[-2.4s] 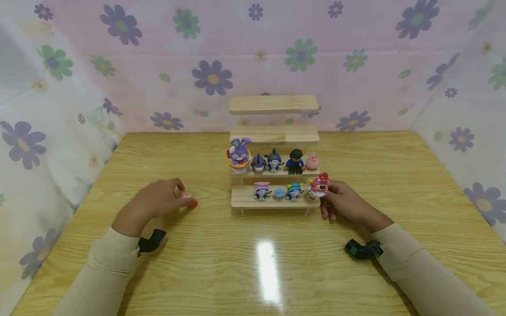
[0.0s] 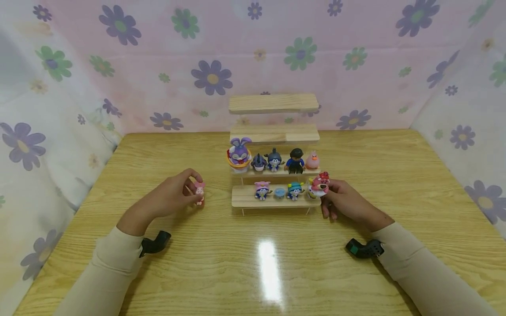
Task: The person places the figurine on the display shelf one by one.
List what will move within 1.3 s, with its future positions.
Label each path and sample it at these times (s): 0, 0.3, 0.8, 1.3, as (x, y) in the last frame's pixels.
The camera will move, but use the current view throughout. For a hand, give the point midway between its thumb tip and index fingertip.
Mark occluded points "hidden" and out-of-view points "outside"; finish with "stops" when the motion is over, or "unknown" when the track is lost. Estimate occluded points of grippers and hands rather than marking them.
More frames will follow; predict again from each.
small pink piglet figurine: (199, 193) (209, 189) (224, 188) (236, 189)
left hand: (206, 191) (217, 188) (232, 188) (243, 189)

